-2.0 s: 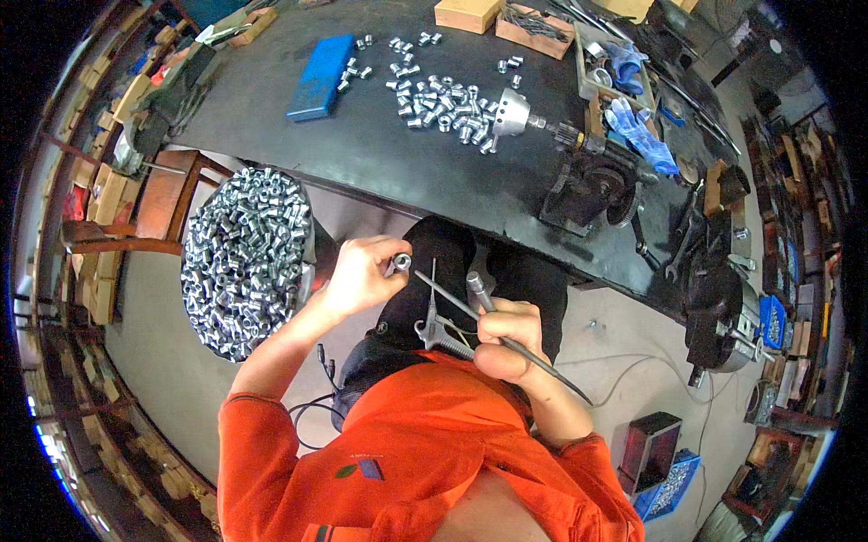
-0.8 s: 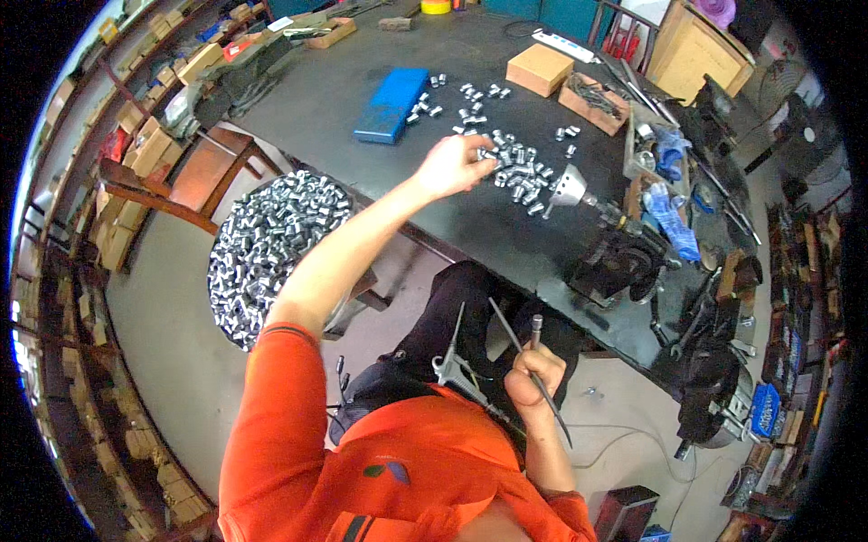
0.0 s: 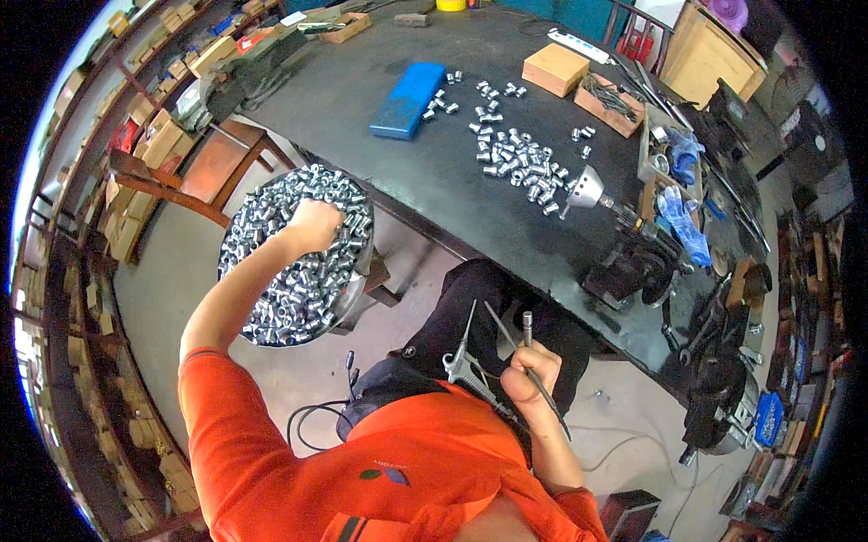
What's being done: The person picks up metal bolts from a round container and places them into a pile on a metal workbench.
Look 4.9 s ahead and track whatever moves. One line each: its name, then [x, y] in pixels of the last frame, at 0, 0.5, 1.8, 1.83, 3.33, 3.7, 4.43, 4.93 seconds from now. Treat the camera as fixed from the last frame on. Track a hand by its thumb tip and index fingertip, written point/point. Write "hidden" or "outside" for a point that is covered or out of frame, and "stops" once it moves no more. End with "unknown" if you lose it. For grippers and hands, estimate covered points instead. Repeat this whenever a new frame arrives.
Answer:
long thin metal file: [530, 371] [491, 386] [518, 392] [513, 390] [526, 370] [535, 378] [516, 375] [491, 390]
cylindrical metal plug gauge: [526, 329] [476, 343] [505, 347] [503, 348] [522, 330] [533, 337] [510, 334] [466, 342]
small silver metal fitting: hidden hidden hidden hidden hidden hidden [373, 249] [444, 325]
left hand: [330, 232]/[332, 227] [438, 307]/[451, 317] [436, 316]/[444, 302] [437, 316]/[445, 303] [335, 212]/[341, 202] [339, 217]/[335, 216] [365, 243]/[374, 238] [433, 321]/[450, 317]
right hand: [511, 368]/[525, 372] [472, 384]/[487, 383] [490, 397]/[514, 392] [488, 396]/[512, 392] [505, 369]/[519, 372] [513, 375]/[526, 379] [495, 375]/[510, 377] [465, 388]/[481, 386]

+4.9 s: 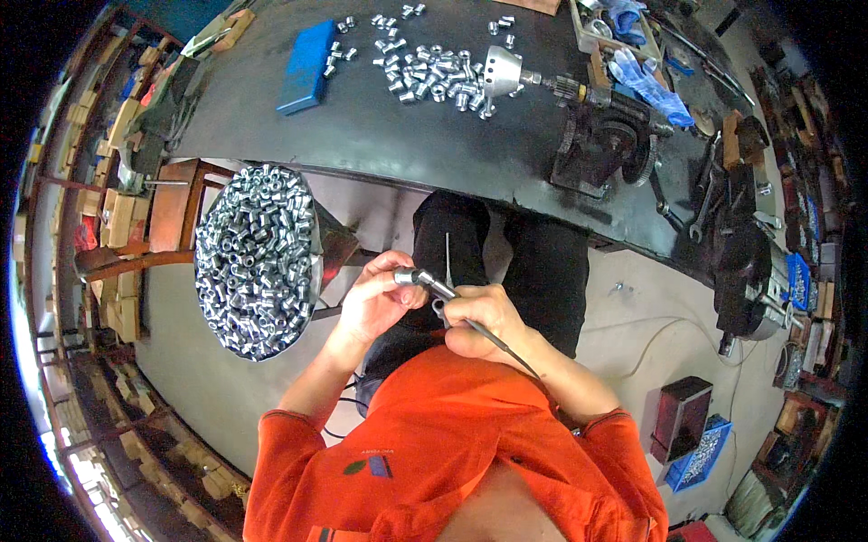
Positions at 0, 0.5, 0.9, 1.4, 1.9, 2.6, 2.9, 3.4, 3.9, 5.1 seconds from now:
long thin metal file: [481, 329] [471, 331] [479, 322] [492, 327] [463, 311] [478, 320] [511, 288] [515, 301] stops
cylindrical metal plug gauge: [437, 286] [436, 292] [441, 283] [462, 282] [416, 264] [435, 269] [493, 243] [496, 255] stops
small silver metal fitting: [406, 276] [414, 282] [406, 262] [403, 262] [402, 270] [403, 259] [395, 228] [435, 62] hidden hidden
left hand: [392, 276]/[409, 264] [407, 273]/[418, 269] [418, 271]/[420, 261] [404, 269]/[407, 252] [410, 272]/[409, 259] [407, 264]/[408, 248] [400, 235]/[399, 224] [449, 76]/[440, 62] [292, 216]/[291, 198] [309, 230]/[308, 215]
right hand: [453, 336]/[469, 328] [449, 339]/[461, 330] [456, 332]/[472, 323] [465, 338]/[489, 329] [430, 319]/[449, 304] [442, 323]/[466, 312] [491, 298]/[507, 299] [492, 305]/[508, 305] stops

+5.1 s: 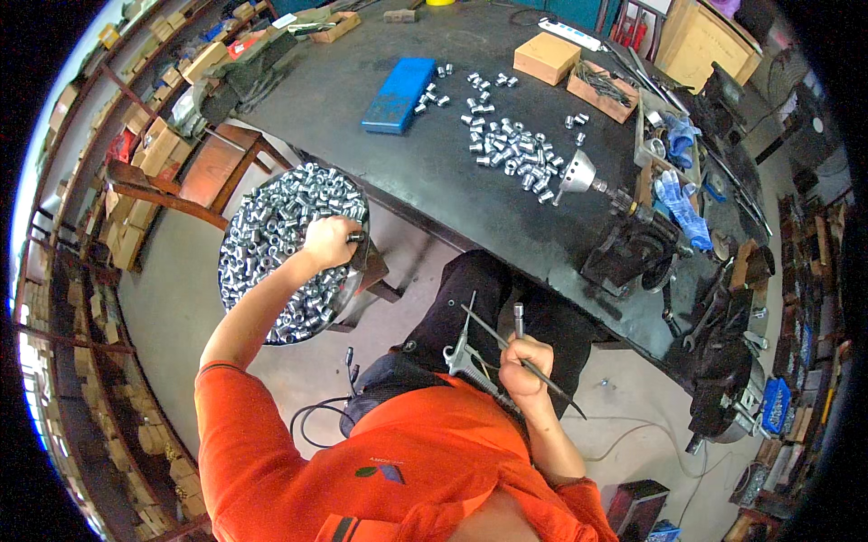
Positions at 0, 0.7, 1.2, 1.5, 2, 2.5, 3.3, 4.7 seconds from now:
long thin metal file: [525, 362] [491, 370] [484, 370] [484, 370] [508, 373] [502, 363] [529, 363] [492, 374]
cylindrical metal plug gauge: [519, 321] [467, 325] [457, 329] [461, 331] [497, 329] [487, 315] [528, 321] [470, 327]
small silver metal fitting: [355, 237] [429, 292] [446, 314] [450, 307] [432, 291] [450, 288] hidden hidden
left hand: [351, 244]/[355, 230] [427, 306]/[434, 291] [442, 324]/[457, 307] [455, 319]/[462, 309] [430, 298]/[437, 284] [451, 295]/[459, 281] [365, 203]/[366, 188] [439, 284]/[448, 304]
right hand: [504, 362]/[516, 367] [466, 370]/[481, 368] [461, 373]/[471, 369] [461, 371]/[473, 368] [482, 378]/[506, 375] [475, 355]/[497, 357] [512, 360]/[525, 364] [464, 374]/[484, 371]

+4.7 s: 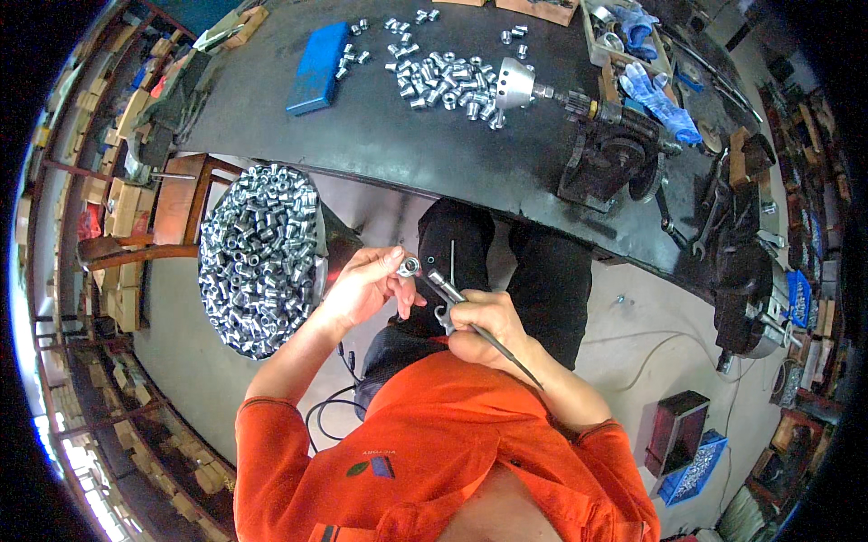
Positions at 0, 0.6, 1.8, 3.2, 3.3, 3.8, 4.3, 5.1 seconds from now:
long thin metal file: [483, 332] [474, 343] [505, 314] [485, 350] [481, 342] [480, 368] [484, 360] [498, 343]
cylindrical metal plug gauge: [446, 287] [444, 290] [480, 278] [473, 303] [475, 296] [466, 314] [470, 310] [480, 284]
small silver metal fitting: [410, 267] [422, 273] [421, 264] [433, 239] [435, 239] [429, 224] [441, 244] [430, 238]
left hand: [397, 252]/[415, 269] [424, 281]/[428, 266] [419, 254]/[423, 257] [441, 226]/[441, 231] [443, 227]/[442, 232] [439, 214]/[439, 221] [450, 231]/[451, 233] [434, 220]/[434, 228]
right hand: [453, 339]/[473, 331] [453, 335]/[468, 330] [488, 323]/[502, 321] [476, 339]/[484, 334] [475, 333]/[483, 329] [468, 349]/[478, 343] [471, 349]/[480, 342] [482, 325]/[490, 323]

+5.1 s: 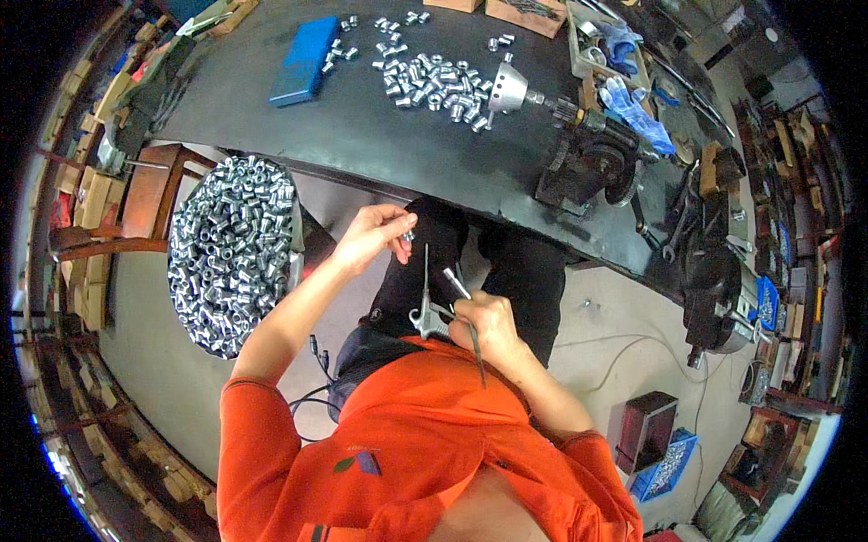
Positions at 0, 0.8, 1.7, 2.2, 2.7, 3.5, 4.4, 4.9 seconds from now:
long thin metal file: [475, 341] [473, 319] [496, 308] [525, 294] [510, 292] [512, 284] [496, 295] [470, 320]
cylindrical metal plug gauge: [457, 283] [449, 272] [469, 256] [516, 242] [495, 240] [477, 249] [469, 258] [428, 279]
small silver metal fitting: [408, 236] [436, 257] [424, 251] [446, 115] hidden hidden hidden hidden
small silver metal fitting: hidden hidden hidden hidden hidden hidden [256, 215] [378, 260]
left hand: [414, 218]/[413, 226] [442, 253]/[438, 256] [423, 259]/[430, 239] [450, 126]/[450, 109] [429, 55]/[420, 40] [460, 173]/[473, 177] [259, 222]/[255, 211] [377, 276]/[384, 252]
right hand: [458, 324]/[467, 322] [451, 313]/[461, 311] [465, 311]/[482, 309] [496, 288]/[516, 292] [484, 286]/[498, 290] [476, 282]/[487, 291] [473, 301]/[482, 302] [442, 325]/[456, 322]

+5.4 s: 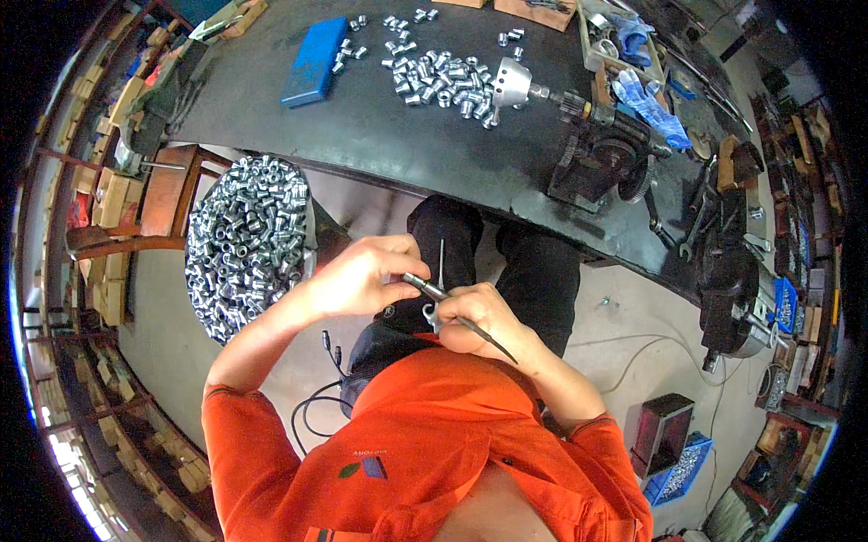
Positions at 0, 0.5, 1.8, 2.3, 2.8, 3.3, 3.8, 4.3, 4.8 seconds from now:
long thin metal file: [469, 324] [497, 318] [522, 308] [508, 306] [509, 305] [506, 305] [491, 315] [476, 335] [466, 342]
cylindrical metal plug gauge: [430, 290] [461, 273] [506, 258] [491, 260] [490, 259] [487, 262] [464, 270] [434, 285] [430, 289]
small silver metal fitting: [410, 278] [392, 243] [434, 129] hidden hidden hidden hidden hidden hidden
small silver metal fitting: hidden hidden hidden hidden hidden [288, 208] [326, 224] [399, 269] [410, 275]
left hand: [413, 294]/[424, 275] [404, 257]/[404, 244] [437, 134]/[433, 121] [301, 153]/[314, 136] [291, 213]/[283, 210] [291, 214]/[285, 209] [323, 221]/[319, 215] [386, 254]/[408, 274] [414, 281]/[420, 269]
right hand: [446, 334]/[458, 325] [469, 322]/[486, 321] [497, 302]/[512, 306] [484, 309]/[503, 309] [482, 310]/[500, 309] [480, 313]/[497, 311] [463, 318]/[480, 317] [441, 337]/[460, 328] [439, 338]/[453, 329]

